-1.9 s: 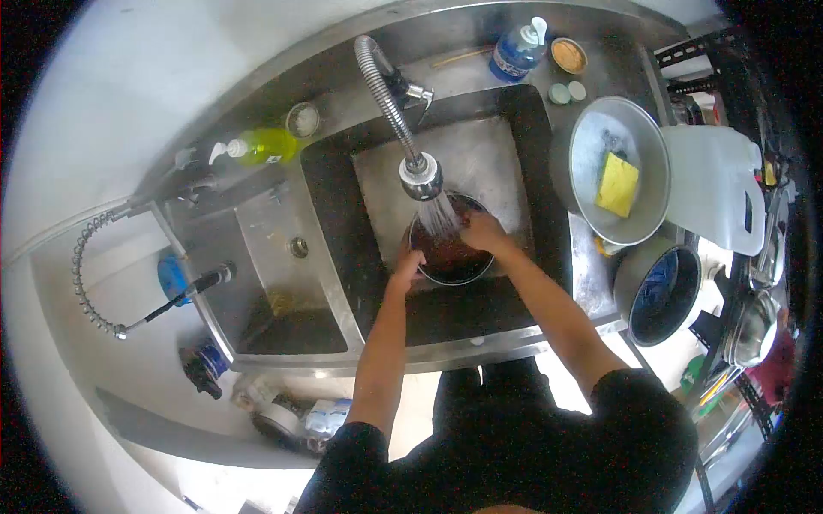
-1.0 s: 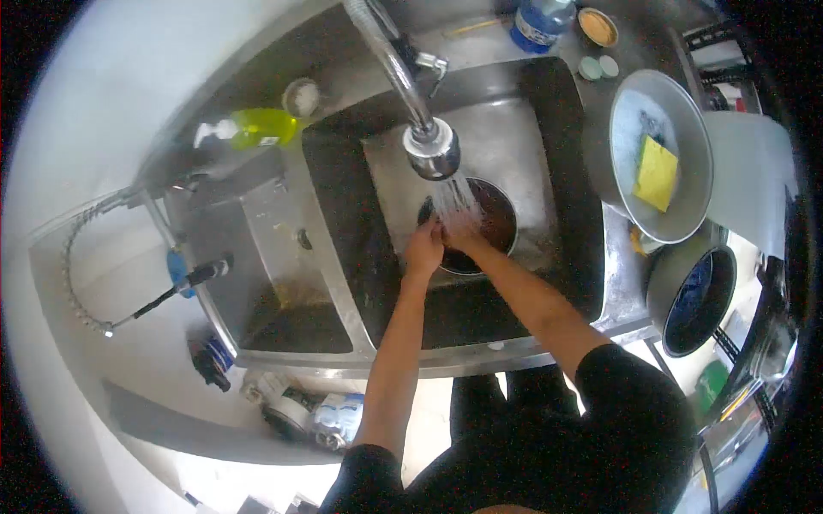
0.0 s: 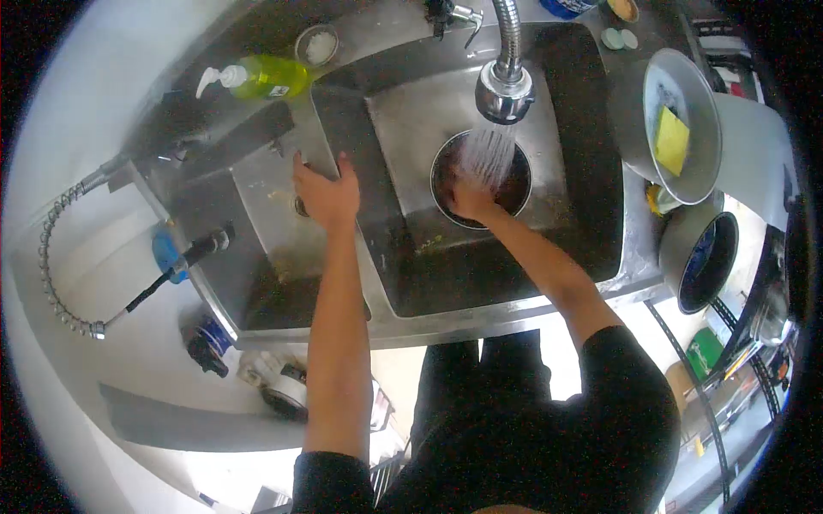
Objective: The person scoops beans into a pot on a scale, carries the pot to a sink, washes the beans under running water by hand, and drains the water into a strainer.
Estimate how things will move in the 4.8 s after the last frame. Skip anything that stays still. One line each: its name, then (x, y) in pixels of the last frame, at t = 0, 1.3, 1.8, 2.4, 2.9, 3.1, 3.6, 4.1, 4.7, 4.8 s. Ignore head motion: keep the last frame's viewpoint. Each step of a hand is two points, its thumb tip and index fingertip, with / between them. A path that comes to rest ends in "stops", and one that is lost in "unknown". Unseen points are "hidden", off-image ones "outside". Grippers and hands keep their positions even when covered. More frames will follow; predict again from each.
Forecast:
right hand: (457, 192)/(460, 175) (454, 155)/(461, 134) (458, 149)/(457, 131) (472, 161)/(475, 137) (461, 146)/(471, 135) (453, 165)/(458, 144) (465, 146)/(472, 126) (444, 149)/(442, 132) (462, 152)/(465, 138) (463, 153)/(466, 147)

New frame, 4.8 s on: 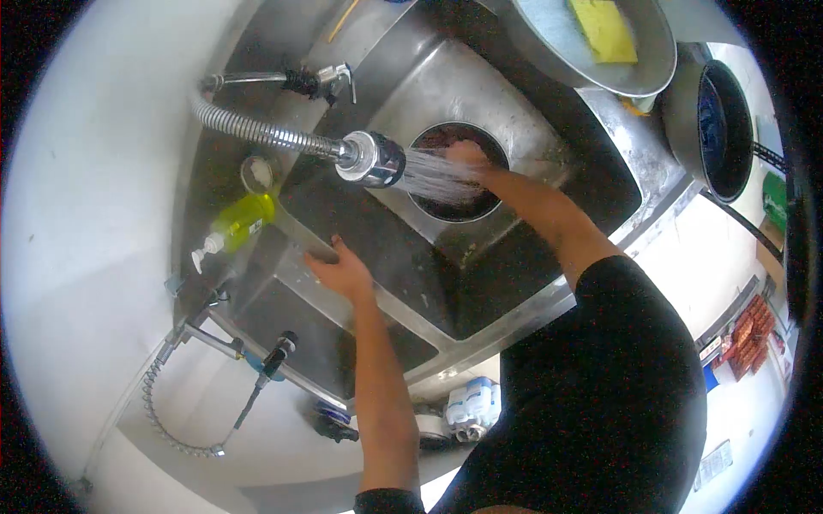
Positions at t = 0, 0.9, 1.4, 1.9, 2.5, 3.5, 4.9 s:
right hand: (444, 165)/(445, 157) (432, 163)/(435, 149) (433, 149)/(442, 148) (446, 174)/(446, 157) (445, 170)/(448, 153) (454, 199)/(457, 179) (438, 193)/(430, 177)

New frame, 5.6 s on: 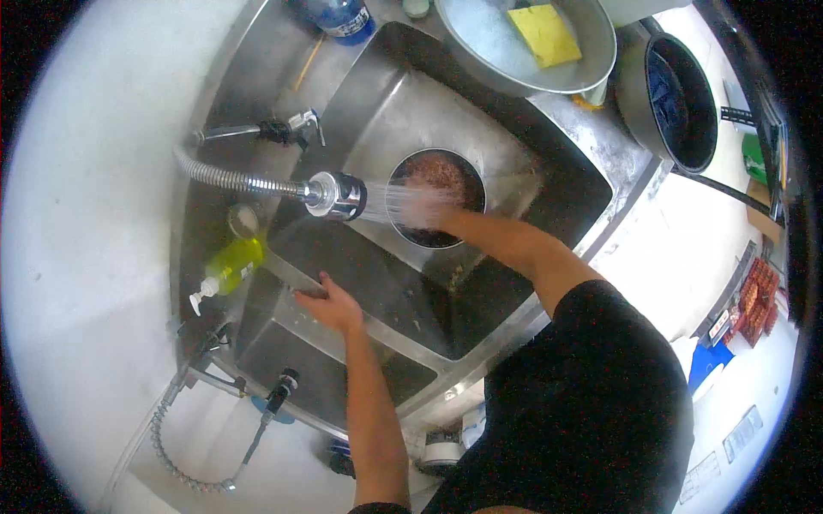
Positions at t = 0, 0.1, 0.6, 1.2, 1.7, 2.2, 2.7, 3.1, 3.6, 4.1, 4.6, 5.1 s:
right hand: (410, 207)/(406, 193) (410, 217)/(403, 204) (425, 169)/(432, 165) (446, 170)/(451, 166) (420, 203)/(422, 188) (435, 210)/(418, 190) (420, 213)/(417, 194) (426, 224)/(410, 212) (413, 219)/(414, 205) (436, 189)/(430, 177) (429, 197)/(417, 181) (415, 170)/(410, 173)

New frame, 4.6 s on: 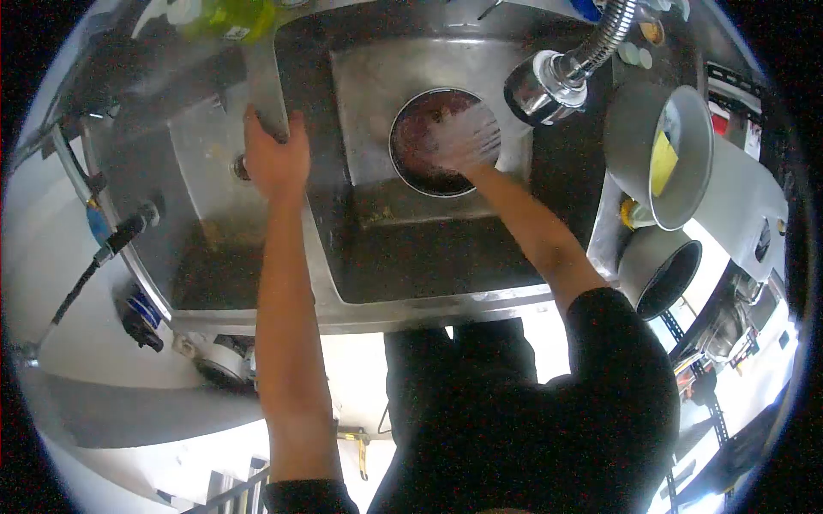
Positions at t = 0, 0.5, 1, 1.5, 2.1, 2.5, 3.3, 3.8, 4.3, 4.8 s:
left hand: (296, 114)/(248, 105) (300, 112)/(252, 104) (298, 112)/(250, 105) (295, 116)/(240, 109) (294, 117)/(241, 107) (296, 116)/(235, 111) (277, 114)/(225, 120) (273, 120)/(220, 127) (279, 118)/(222, 120) (292, 113)/(240, 109)
right hand: (431, 137)/(435, 116) (445, 107)/(436, 104) (411, 173)/(412, 155) (440, 106)/(423, 116) (425, 161)/(430, 149) (431, 108)/(416, 108) (408, 104)/(394, 110) (408, 178)/(406, 166) (421, 130)/(424, 118) (394, 143)/(404, 129)

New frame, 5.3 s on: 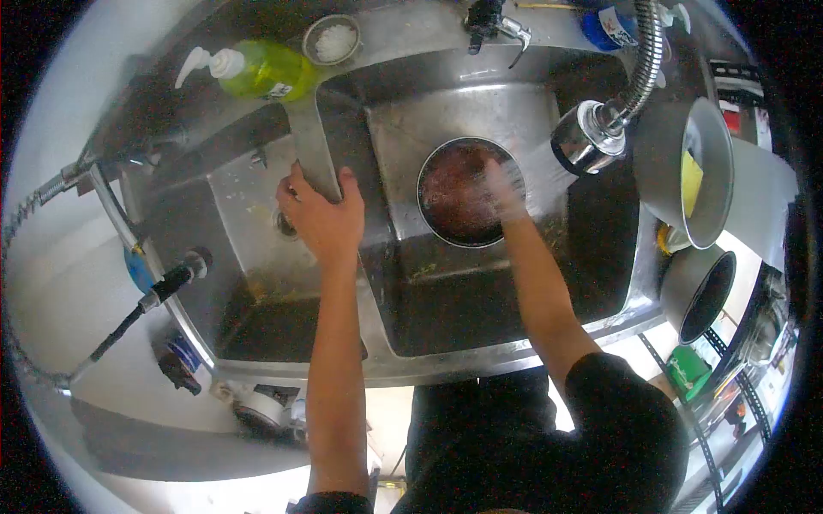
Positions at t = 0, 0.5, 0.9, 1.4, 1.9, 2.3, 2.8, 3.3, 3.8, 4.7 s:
right hand: (474, 168)/(476, 166) (444, 217)/(436, 200) (455, 165)/(465, 159) (458, 220)/(456, 205) (444, 176)/(446, 168) (433, 212)/(429, 199) (439, 172)/(453, 159) (442, 215)/(433, 198) (432, 173)/(451, 159) (457, 221)/(455, 211)

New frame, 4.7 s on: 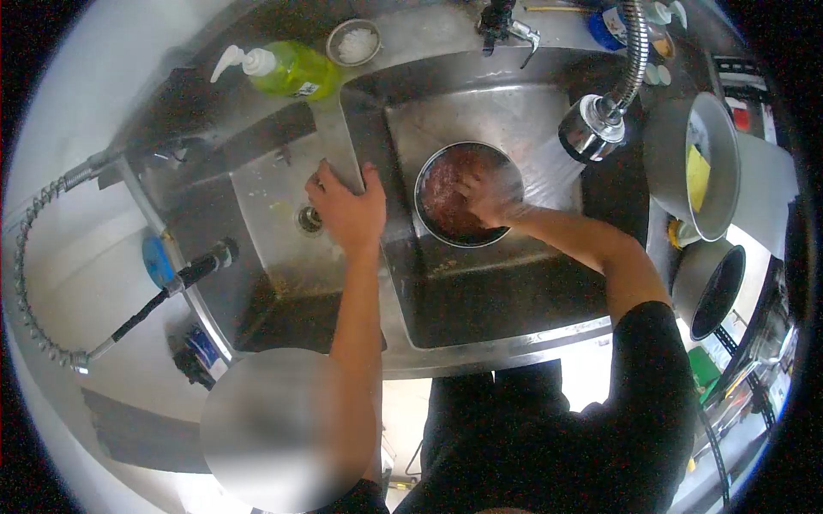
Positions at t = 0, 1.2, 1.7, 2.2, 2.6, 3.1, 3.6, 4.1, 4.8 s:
round metal pot of red beans: (468, 194) (468, 194) (468, 194) (468, 194) (470, 195) (488, 222) (505, 268) stops
left hand: (366, 168)/(322, 165) (369, 165)/(322, 162) (368, 166)/(321, 163) (386, 191)/(344, 177) (443, 227)/(427, 228) (444, 248)/(438, 241) (460, 285)/(454, 277) stops
right hand: (475, 218)/(473, 208) (434, 187)/(441, 181) (485, 177)/(473, 170) (628, 45)/(593, 29) (512, 166)/(514, 163) (544, 212)/(544, 209) (564, 249)/(562, 250) stops

